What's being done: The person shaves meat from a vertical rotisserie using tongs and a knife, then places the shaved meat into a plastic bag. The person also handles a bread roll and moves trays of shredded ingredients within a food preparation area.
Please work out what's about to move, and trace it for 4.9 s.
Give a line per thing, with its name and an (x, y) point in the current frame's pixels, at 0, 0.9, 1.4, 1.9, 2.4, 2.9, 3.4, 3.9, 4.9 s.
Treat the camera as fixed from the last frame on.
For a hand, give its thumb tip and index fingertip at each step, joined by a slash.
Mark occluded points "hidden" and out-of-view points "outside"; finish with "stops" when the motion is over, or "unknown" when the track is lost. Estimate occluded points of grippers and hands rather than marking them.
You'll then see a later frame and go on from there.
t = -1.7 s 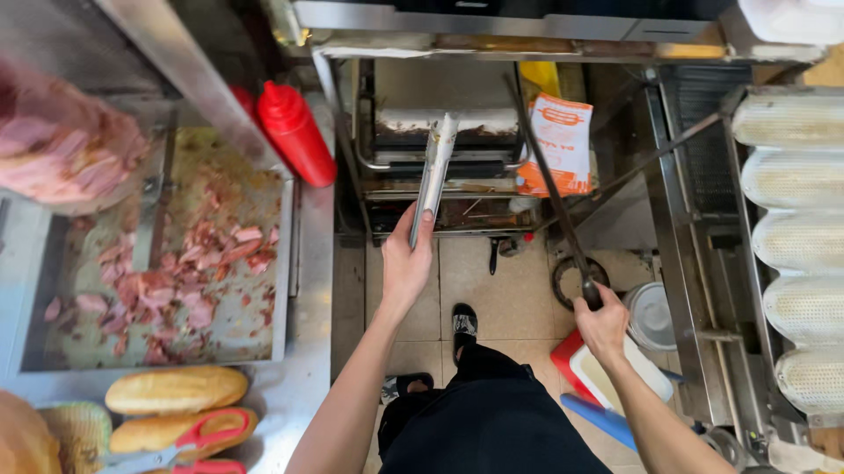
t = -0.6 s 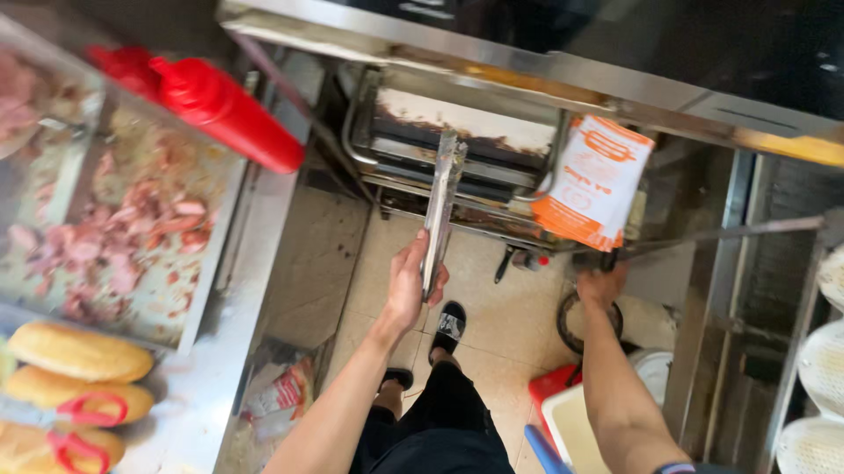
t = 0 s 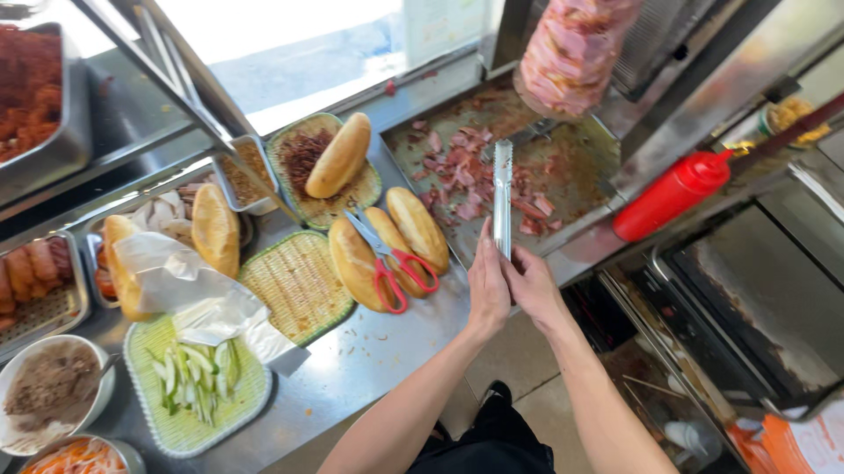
metal tongs: (502, 200) (452, 80) (423, 89) (461, 166) (483, 214) (489, 233) (498, 268) hidden hidden
left hand: (487, 236)/(484, 213) (397, 176)/(409, 169) (386, 177)/(399, 171) (381, 196)/(394, 187) (414, 228)/(432, 219) (381, 270)/(404, 271) (324, 412)/(280, 391) outside unknown
right hand: (498, 255)/(489, 253) (459, 97)/(459, 81) (432, 114)/(436, 97) (481, 194)/(483, 171) (502, 241)/(509, 214) (497, 256)/(515, 229) (341, 406)/(340, 392) outside outside

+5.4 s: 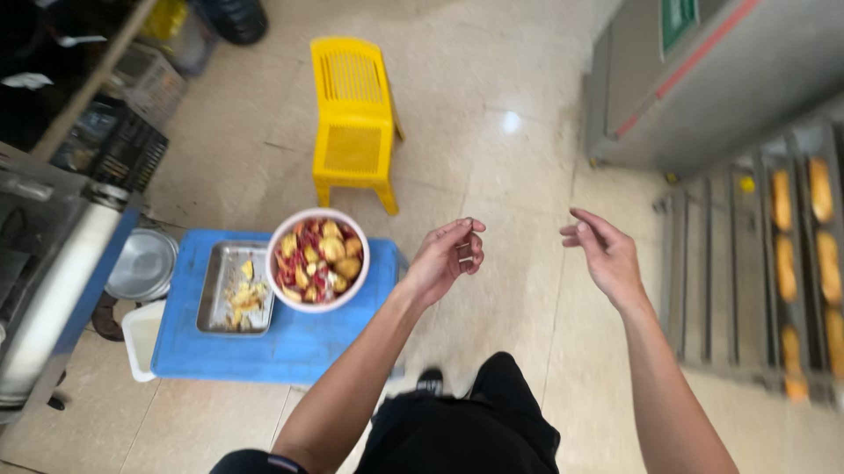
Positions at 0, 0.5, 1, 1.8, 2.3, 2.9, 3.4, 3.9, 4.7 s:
left hand: (465, 222)/(478, 231) (451, 19)/(459, 25) outside outside outside outside outside outside outside/(419, 2)
right hand: (580, 225)/(573, 213) outside/(541, 1) outside outside outside outside outside outside outside/(351, 17)

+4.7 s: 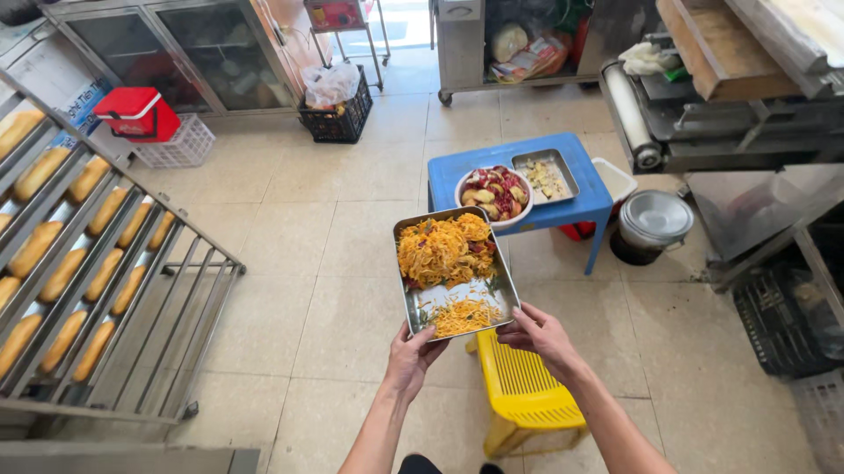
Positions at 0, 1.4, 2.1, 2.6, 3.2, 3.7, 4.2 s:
steel tray of orange shredded food: (455, 273) (467, 89) (493, 89) (454, 100) (442, 141) (462, 177) (476, 188)
steel tray with peel scraps: (542, 178) (542, 173) (573, 180) stops
pink bowl of pomegranate pieces: (493, 195) (493, 195) (493, 195) (492, 191) (510, 142) (509, 133) (512, 140)
left hand: (432, 328)/(430, 312) (449, 136)/(450, 133) (473, 137)/(472, 137) (438, 147)/(438, 147) (435, 188)/(432, 188) (459, 222)/(456, 222) (462, 229)/(459, 231)
right hand: (518, 310)/(509, 302) (559, 189)/(576, 196) (615, 213)/(631, 214) (516, 231)/(515, 233) (528, 184)/(527, 186) (531, 173)/(529, 176) (528, 167)/(525, 171)

